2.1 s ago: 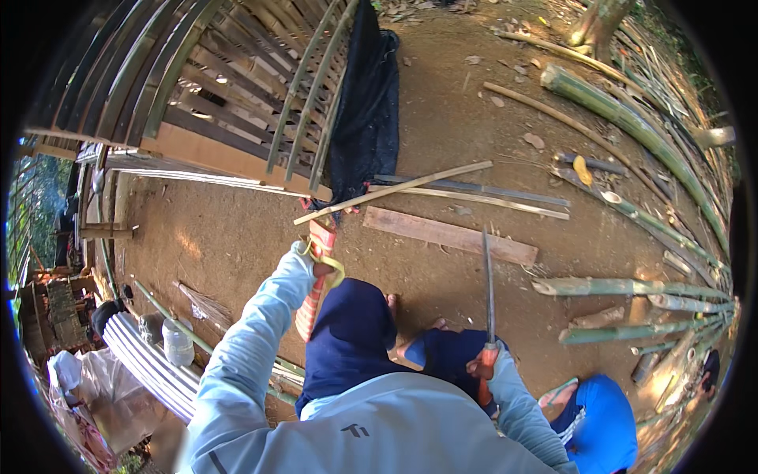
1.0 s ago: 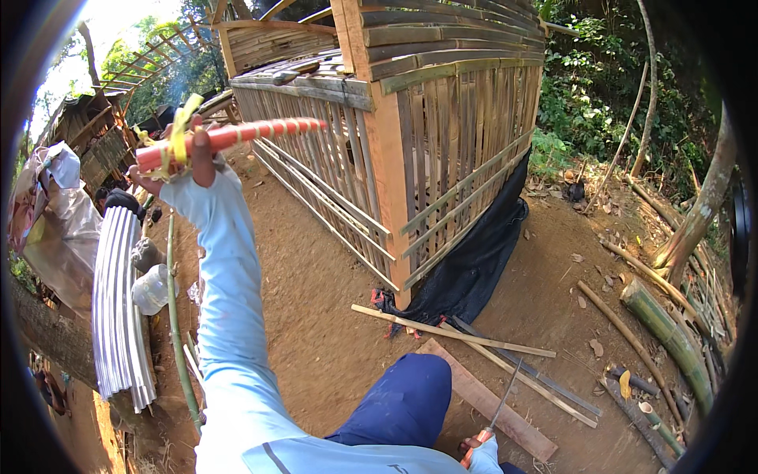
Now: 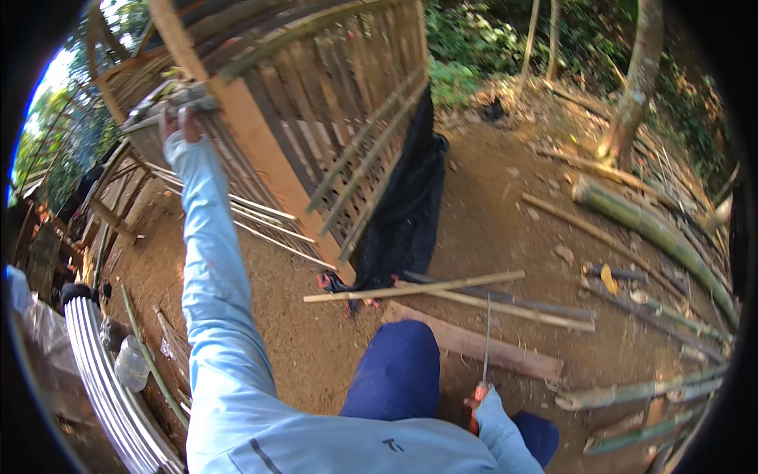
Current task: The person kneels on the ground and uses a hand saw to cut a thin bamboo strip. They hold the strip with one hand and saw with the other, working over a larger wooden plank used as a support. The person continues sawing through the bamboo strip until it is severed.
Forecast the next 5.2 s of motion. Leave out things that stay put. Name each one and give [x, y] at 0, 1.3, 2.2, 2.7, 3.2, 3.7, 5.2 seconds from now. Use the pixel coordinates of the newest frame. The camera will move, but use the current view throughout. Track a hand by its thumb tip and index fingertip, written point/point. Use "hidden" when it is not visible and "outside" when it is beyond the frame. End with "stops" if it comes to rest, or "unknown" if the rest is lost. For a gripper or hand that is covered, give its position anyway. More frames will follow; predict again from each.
machete with orange handle: [486, 361] [502, 423] [495, 365] [525, 375] [525, 379] [515, 377] [492, 359]
thin tan bamboo strip: [415, 288] [415, 288] [468, 261] [515, 288] [518, 308] [532, 331] [539, 390]
left hand: [186, 110]/[166, 107] [350, 297]/[353, 301] [436, 237]/[449, 255] [476, 241]/[497, 207] [504, 275]/[523, 249] [514, 318]/[551, 294] [453, 391]/[504, 359]
right hand: [462, 400]/[480, 388] [472, 450]/[484, 443] [462, 387]/[473, 388] [488, 388]/[502, 390] [499, 390]/[508, 393] [483, 395]/[492, 400] [471, 426]/[473, 423]

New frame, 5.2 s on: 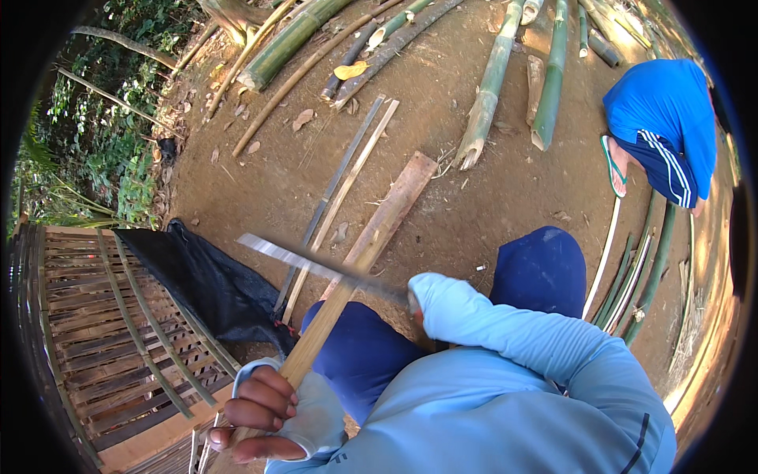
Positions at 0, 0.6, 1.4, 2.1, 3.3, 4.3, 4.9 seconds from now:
machete with orange handle: [349, 280] [383, 240] [357, 257] [388, 226] [355, 259] [427, 216] [418, 221]
thin tan bamboo strip: [310, 344] [300, 338] [300, 329] [302, 329] [290, 315] [297, 278] [294, 287]
left hand: [241, 468]/[207, 429] [234, 461]/[207, 425] [226, 454]/[206, 417] [233, 458]/[212, 422] [224, 459]/[207, 428] [198, 436]/[183, 402] [203, 436]/[193, 405]
right hand: [428, 323]/[427, 317] [433, 282]/[431, 270] [425, 288]/[423, 277] [434, 264]/[435, 259] [417, 273]/[418, 265] [445, 249]/[449, 246] [438, 252]/[442, 249]

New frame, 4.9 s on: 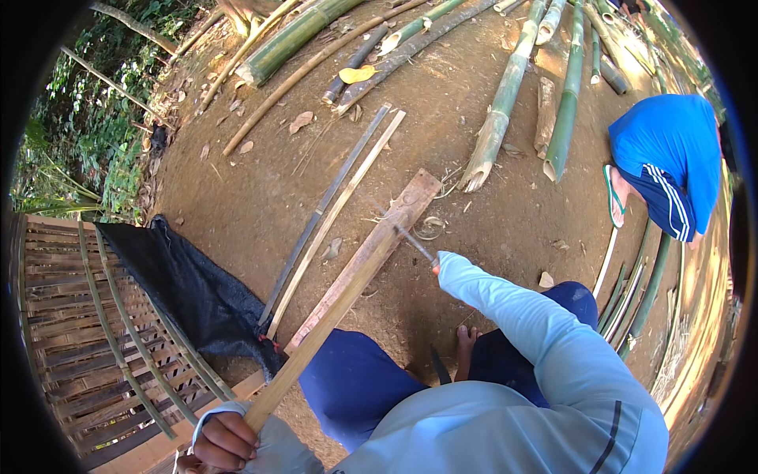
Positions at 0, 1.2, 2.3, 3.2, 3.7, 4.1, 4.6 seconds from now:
machete with orange handle: [415, 243] [359, 292] [376, 257] [422, 232] [374, 293] [390, 271] [377, 282]
thin tan bamboo strip: [302, 355] [319, 382] [313, 369] [316, 360] [343, 380] stops
left hand: outside/[191, 467] outside outside outside outside outside outside
right hand: [434, 276]/[438, 273] [422, 316]/[425, 304] [424, 279]/[429, 282] [438, 263]/[442, 266] [441, 323]/[442, 308] [447, 307]/[449, 293] [441, 304]/[444, 291]

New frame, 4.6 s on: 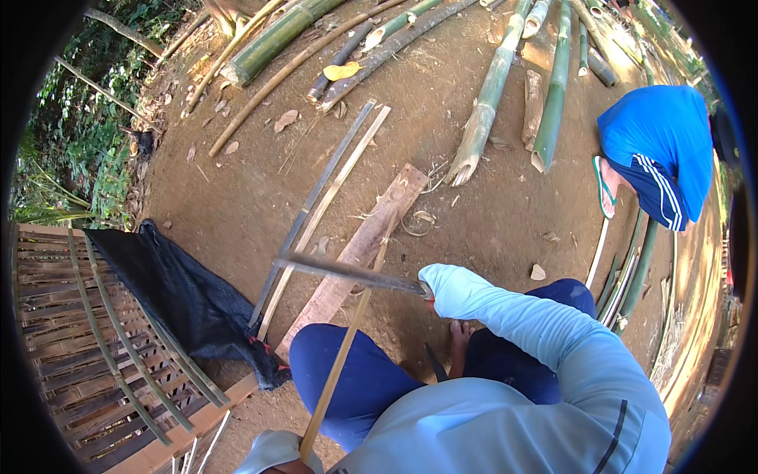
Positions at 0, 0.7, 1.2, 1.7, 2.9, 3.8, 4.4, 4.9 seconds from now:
machete with orange handle: [367, 278] [386, 248] [414, 231] [409, 234] [406, 231] [417, 223] [406, 191] [404, 205]
thin tan bamboo strip: [330, 382] [320, 361] [323, 361] [325, 362] [315, 356] [238, 424] [183, 391] [191, 384]
left hand: outside outside outside outside outside outside [206, 408]/[189, 371] [208, 395]/[163, 362]
right hand: [433, 300]/[435, 287] [432, 272]/[434, 265] [444, 260]/[445, 257] [441, 268]/[445, 267] [431, 266]/[435, 263] [441, 246]/[440, 241] [417, 213]/[417, 210] [417, 218]/[419, 215]

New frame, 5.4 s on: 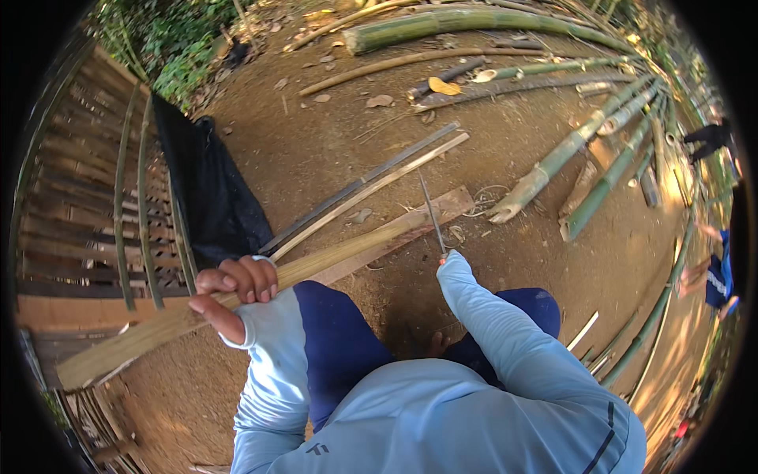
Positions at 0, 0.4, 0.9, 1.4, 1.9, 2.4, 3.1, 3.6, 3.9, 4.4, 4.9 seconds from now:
machete with orange handle: [436, 229] [401, 225] [371, 230] [348, 252] [421, 225] [398, 226] [411, 234] [413, 238] [429, 244] [431, 252] [367, 239]
thin tan bamboo strip: [275, 280] [309, 269] [333, 257] [344, 274] [349, 265] [342, 264] [326, 271] [337, 263] [334, 261] [329, 260] [329, 279]
left hand: [191, 304]/[232, 283] [200, 300]/[237, 280] [204, 288]/[242, 274] [226, 327]/[267, 309] [226, 316]/[264, 302] [226, 309]/[262, 299] [181, 321]/[219, 306] [169, 313]/[210, 298] [157, 328]/[204, 302] [154, 301]/[199, 281] [188, 389]/[218, 324]
right hand: [443, 264]/[447, 263] [421, 277]/[427, 272] [409, 285]/[413, 275] [413, 295]/[417, 288] [438, 281]/[441, 278] [433, 278]/[436, 270] [434, 276]/[436, 272] [430, 279]/[431, 275] [435, 283]/[438, 279] [440, 288]/[443, 288] [404, 296]/[409, 286]

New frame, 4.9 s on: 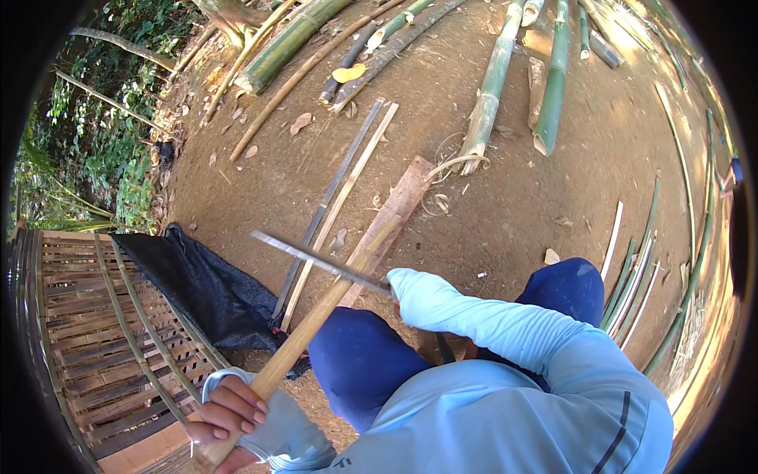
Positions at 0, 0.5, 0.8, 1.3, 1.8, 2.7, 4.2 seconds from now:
machete with orange handle: [339, 270] [320, 311] [341, 288] [371, 263] [348, 281] [364, 261] [418, 230]
thin tan bamboo strip: [290, 351] [296, 360] [305, 364] [304, 357] [302, 355] [297, 347] [232, 329]
left hand: outside/[218, 430] outside/[237, 445] outside/[245, 456] outside/[254, 457] outside/[243, 447] outside/[235, 438] [164, 408]/[172, 370]
right hand: [402, 303]/[403, 291] [402, 333]/[402, 320] [418, 325]/[415, 316] [424, 307]/[423, 295] [421, 303]/[418, 293] [422, 289]/[422, 280] [428, 260]/[431, 260]

